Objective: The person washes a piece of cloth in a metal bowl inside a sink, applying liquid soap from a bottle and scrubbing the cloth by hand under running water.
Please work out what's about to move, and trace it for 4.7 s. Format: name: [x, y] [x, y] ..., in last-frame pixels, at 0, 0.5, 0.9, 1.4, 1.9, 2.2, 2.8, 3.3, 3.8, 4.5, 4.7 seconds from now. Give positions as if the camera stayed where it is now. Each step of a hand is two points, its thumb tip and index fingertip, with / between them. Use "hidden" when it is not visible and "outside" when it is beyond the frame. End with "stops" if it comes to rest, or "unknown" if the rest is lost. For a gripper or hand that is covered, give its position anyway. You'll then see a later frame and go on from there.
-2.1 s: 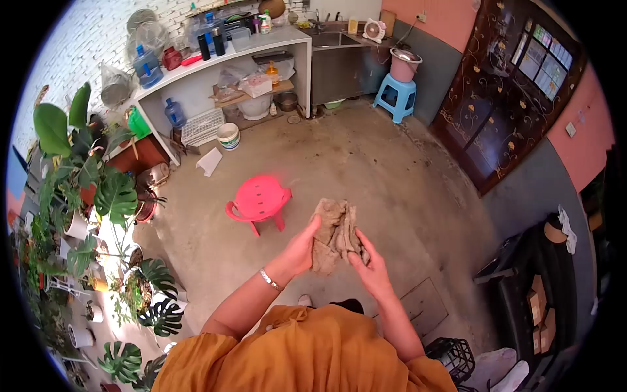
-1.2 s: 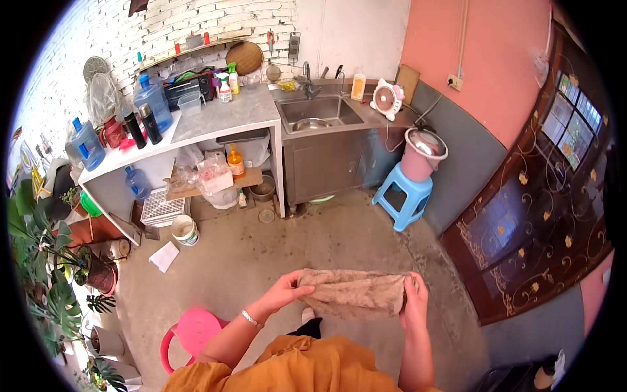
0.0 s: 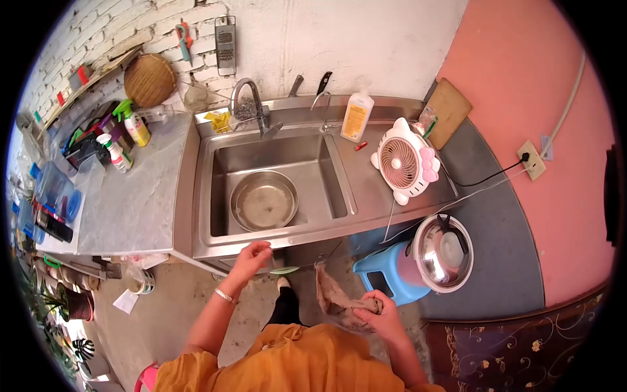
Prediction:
brown cloth: [343, 302] [333, 207] [318, 176] [329, 173] [337, 183] [336, 181] [328, 181] [323, 181] [296, 164] [275, 179] [275, 179]
round metal bowl: [265, 201] [265, 201] [266, 205] [270, 191] [284, 170] [280, 156] [281, 159] [277, 169] [265, 150] [265, 150] [275, 170]
left hand: [269, 251]/[269, 246] [239, 220]/[239, 226] [249, 232]/[249, 235] [250, 226]/[253, 227] [256, 206]/[254, 200] [250, 194]/[251, 175] [258, 206]/[255, 205] [262, 219]/[261, 221] [251, 212]/[241, 216] [253, 214]/[243, 214] [263, 218]/[256, 224]
right hand: [354, 310]/[361, 302] [344, 189]/[353, 183] [332, 159]/[340, 152] [333, 153]/[338, 150] [341, 162]/[346, 159] [343, 165]/[348, 161] [335, 163]/[341, 160] [326, 162]/[331, 158] [293, 148]/[294, 139] [313, 173]/[310, 166] [303, 155]/[300, 147]

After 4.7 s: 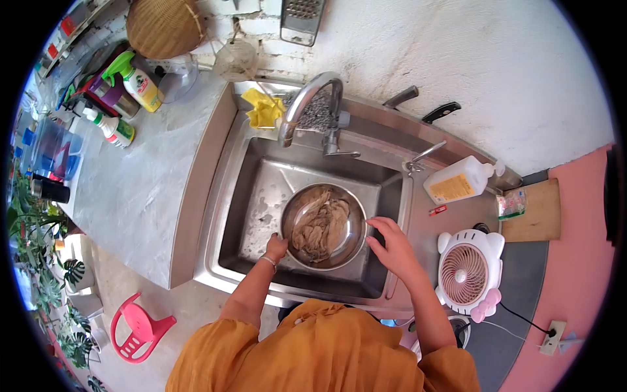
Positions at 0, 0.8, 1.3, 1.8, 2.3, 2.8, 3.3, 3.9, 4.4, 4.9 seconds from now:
white soap bottle with orange label: [458, 181] [457, 182] [435, 215] [304, 274] hidden hidden hidden hidden hidden [296, 263]
left hand: [288, 238]/[278, 236] [279, 236]/[270, 226] [305, 248]/[301, 233] [308, 288]/[303, 256] [264, 253]/[265, 242] unknown
right hand: [369, 240]/[371, 223] [491, 167]/[498, 160] [477, 221]/[473, 211] [308, 299]/[293, 301] [254, 267]/[242, 264] [257, 260]/[251, 252] [259, 249]/[260, 242] [257, 244]/[264, 240] [280, 256]/[287, 235] [301, 268]/[311, 252]

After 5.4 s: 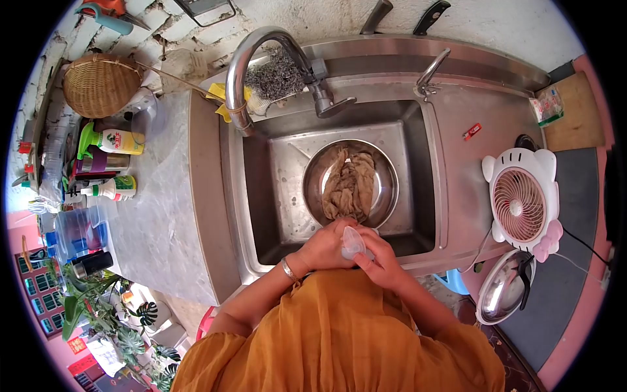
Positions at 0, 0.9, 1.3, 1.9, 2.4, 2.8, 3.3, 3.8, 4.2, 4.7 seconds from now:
white soap bottle with orange label: [353, 243] [380, 235] [384, 227] [385, 212] [380, 204] [378, 203] [379, 207] stops
left hand: [357, 257]/[359, 234] [373, 248]/[369, 219] [373, 243]/[367, 212] [378, 228]/[369, 198] [374, 218]/[362, 189] [371, 218]/[360, 190] [374, 224]/[364, 194] stops
right hand: [352, 256]/[349, 241] [381, 232]/[373, 223] [386, 222]/[378, 213] [380, 211]/[383, 192] [384, 172]/[374, 172] [383, 175]/[376, 172] [384, 177]/[376, 173] [384, 186]/[377, 181] stops

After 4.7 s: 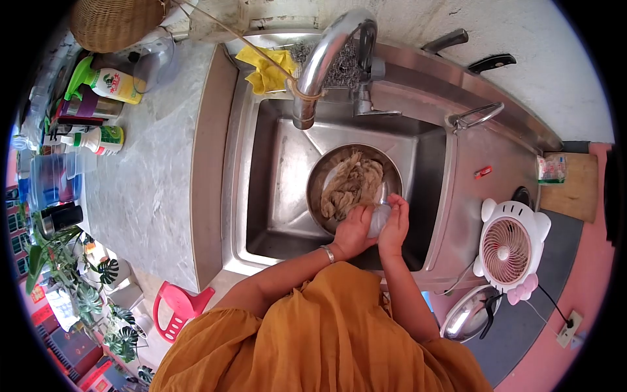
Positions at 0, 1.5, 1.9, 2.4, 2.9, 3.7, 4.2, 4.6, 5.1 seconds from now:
brown cloth: [352, 184] [352, 184] [352, 184] [352, 184] [352, 184] [344, 180] [327, 166] [331, 168] [336, 173]
round metal bowl: [355, 191] [355, 191] [355, 191] [355, 191] [355, 191] [344, 184] [326, 173] [336, 176] [336, 176]
white soap bottle with orange label: [379, 220] [387, 215] [472, 183] [502, 142] stops
left hand: [375, 237]/[372, 207] [385, 244]/[378, 207] [351, 243]/[336, 215] [336, 253]/[325, 233] [343, 246]/[342, 229] [341, 217]/[342, 200] [327, 206]/[328, 189] [329, 207]/[330, 190] [336, 213]/[338, 196]
right hand: [396, 206]/[391, 198] [392, 239]/[400, 231] [520, 200]/[523, 196] [540, 143]/[541, 137] [516, 170]/[530, 154] [372, 140]/[394, 128] [384, 118]/[384, 117] [391, 107]/[390, 105] [343, 157]/[358, 147]

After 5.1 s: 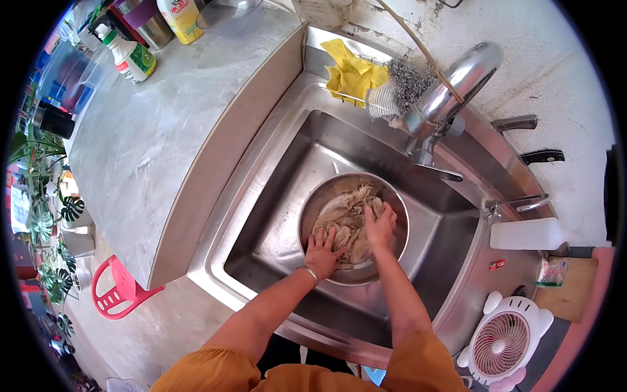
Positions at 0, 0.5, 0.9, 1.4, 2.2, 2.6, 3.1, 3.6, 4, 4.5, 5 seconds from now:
brown cloth: [350, 223] [333, 228] [333, 228] [339, 222] [338, 221] [340, 223] [348, 220] [334, 213] [332, 217] [333, 215] [348, 231]
left hand: [337, 265]/[345, 248] [334, 265]/[341, 252] [333, 264]/[339, 249] [342, 258]/[348, 244] [342, 260]/[348, 245] [341, 261]/[348, 246] [340, 259]/[349, 247] [459, 187]/[464, 173] [451, 198]/[453, 188] [455, 184]/[456, 173] [348, 260]/[346, 237]
right hand: [367, 208]/[386, 204] [331, 237]/[333, 233] [324, 234]/[332, 230] [336, 204]/[342, 203] [341, 202]/[346, 204] [343, 209]/[346, 212] [354, 215]/[359, 204] [343, 213]/[345, 198] [344, 214]/[345, 200] [340, 212]/[343, 198] [352, 213]/[350, 202]

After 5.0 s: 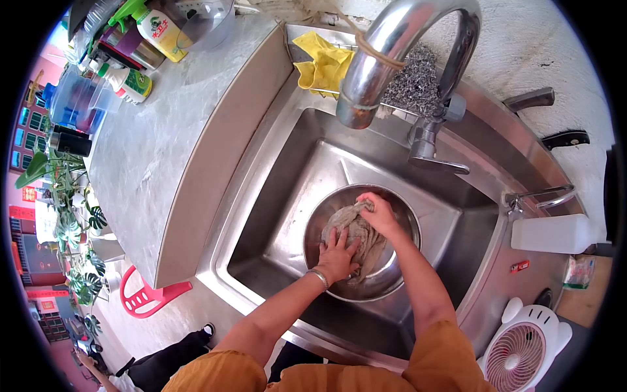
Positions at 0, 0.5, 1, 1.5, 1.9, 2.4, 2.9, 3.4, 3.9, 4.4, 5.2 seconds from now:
brown cloth: [355, 231] [348, 233] [350, 228] [351, 224] [353, 225] [365, 230] [370, 229] [366, 226] [367, 220] [351, 229] [352, 233]
right hand: [360, 212]/[358, 200] [344, 252]/[339, 243] [346, 215]/[352, 208] [346, 207]/[353, 202] [348, 212]/[354, 209] [375, 216]/[382, 202] [393, 205]/[388, 202] [402, 224]/[406, 207] [407, 197]/[394, 194] [358, 208]/[363, 193] [346, 232]/[355, 230]

